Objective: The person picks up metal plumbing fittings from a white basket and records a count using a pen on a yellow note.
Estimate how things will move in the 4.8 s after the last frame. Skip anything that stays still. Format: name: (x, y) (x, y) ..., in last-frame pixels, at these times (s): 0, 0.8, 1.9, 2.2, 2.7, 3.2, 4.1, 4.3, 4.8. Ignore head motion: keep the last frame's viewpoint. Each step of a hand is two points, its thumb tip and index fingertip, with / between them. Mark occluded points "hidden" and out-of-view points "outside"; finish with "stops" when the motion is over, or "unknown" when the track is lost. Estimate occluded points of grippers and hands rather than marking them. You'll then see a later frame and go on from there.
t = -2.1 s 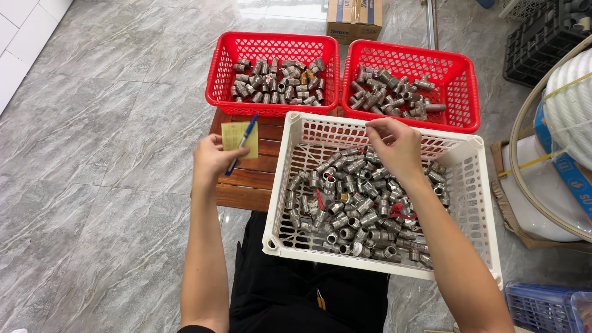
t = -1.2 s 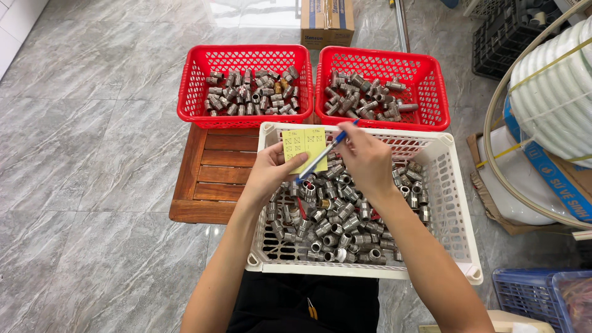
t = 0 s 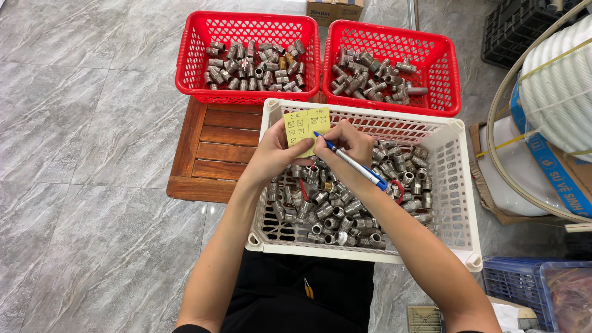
yellow sticky note pad: (308, 132) (308, 132) (308, 135) (233, 117) (231, 152) stops
blue and white pen: (351, 161) (354, 160) (311, 138) (239, 120) (237, 147) (232, 148) stops
left hand: (315, 140)/(310, 124) (316, 140)/(310, 123) (321, 140)/(316, 129) (239, 113)/(229, 116) (240, 151)/(217, 152) (238, 139)/(220, 125) (320, 166)/(322, 162) (321, 166)/(324, 163) (342, 103)/(338, 119)
right hand: (320, 136)/(327, 139) (325, 136)/(331, 138) (329, 124)/(325, 102) (367, 108)/(365, 93) (345, 130)/(341, 125) (331, 180)/(329, 174) (321, 236)/(316, 221) (322, 233)/(317, 220) (338, 128)/(338, 107)

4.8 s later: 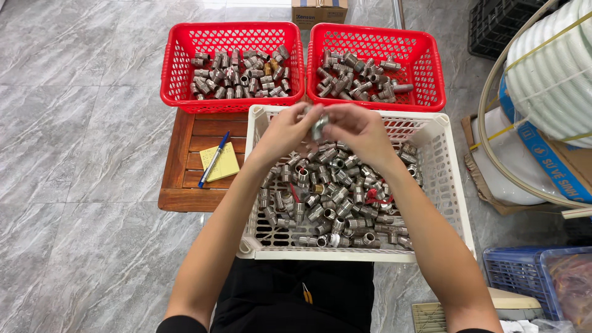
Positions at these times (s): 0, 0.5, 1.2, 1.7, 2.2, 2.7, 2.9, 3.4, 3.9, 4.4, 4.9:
silver metal tee fitting: (317, 127) (317, 115) (326, 111) (326, 127) (322, 118) (323, 121) (320, 120) (386, 97) (377, 89) stops
left hand: (323, 107)/(322, 123) (310, 103)/(314, 101) (311, 104)/(320, 91) (325, 117)/(330, 105) (311, 105)/(327, 98) (309, 104)/(324, 118) (307, 105)/(317, 114) (310, 111)/(314, 119) (312, 115)/(315, 121) (240, 115)/(233, 114) (223, 175)/(204, 172)
right hand: (321, 132)/(320, 112) (315, 133)/(320, 119) (328, 125)/(336, 109) (317, 128)/(324, 117) (316, 131)/(332, 101) (334, 114)/(330, 112) (332, 114)/(324, 128) (395, 93)/(394, 93) (421, 87)/(441, 82) (400, 87)/(416, 71) (369, 102)/(374, 85)

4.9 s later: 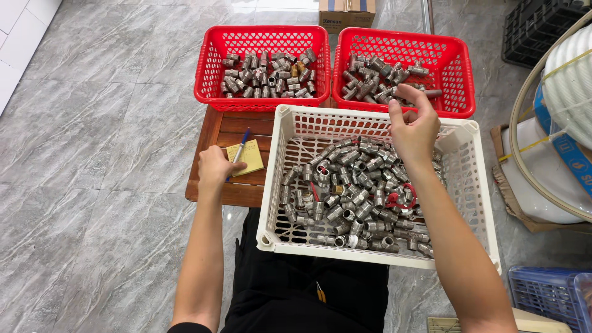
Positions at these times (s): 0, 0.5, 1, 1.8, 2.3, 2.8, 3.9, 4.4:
yellow sticky note pad: (244, 158) (242, 155) (263, 108) (330, 149) (303, 133) (306, 138) stops
blue and white pen: (238, 154) (231, 147) (242, 91) (360, 142) (363, 157) (356, 163) stops
left hand: (245, 169)/(227, 165) (244, 164)/(233, 163) (271, 121)/(255, 111) (329, 158)/(322, 147) (310, 138)/(301, 126) (320, 147)/(310, 133) (324, 149)/(318, 138) (323, 148)/(317, 140)
right hand: (394, 102)/(400, 86) (385, 107)/(389, 93) (363, 118)/(359, 104) (365, 121)/(371, 119) (330, 141)/(332, 134) (326, 142)/(333, 141) (324, 144)/(331, 143) (325, 147)/(331, 148)

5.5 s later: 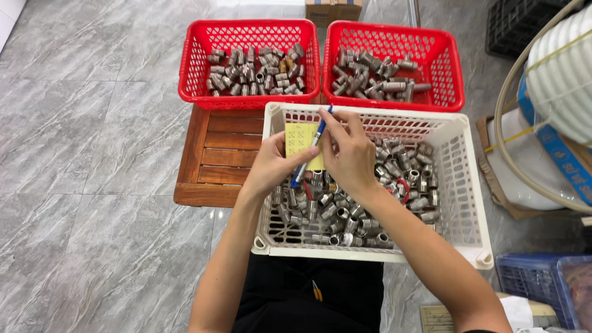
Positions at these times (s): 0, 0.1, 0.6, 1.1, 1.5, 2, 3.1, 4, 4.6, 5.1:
yellow sticky note pad: (306, 146) (302, 142) (229, 156) (232, 162) stops
blue and white pen: (312, 147) (305, 142) (231, 155) (233, 160) stops
left hand: (323, 150)/(314, 142) (314, 146)/(306, 140) (238, 155)/(222, 154) (234, 158)/(204, 157) (304, 155)/(305, 141) (317, 182)/(317, 169) (329, 175)/(322, 169) (347, 176)/(340, 176) (348, 194)/(353, 180) (362, 230)/(368, 215)
right hand: (328, 131)/(319, 111) (326, 129)/(320, 104) (329, 150)/(326, 145) (335, 174)/(328, 171) (328, 181)/(329, 169) (330, 172)/(334, 170) (339, 161)/(342, 154) (350, 150)/(353, 148) stops

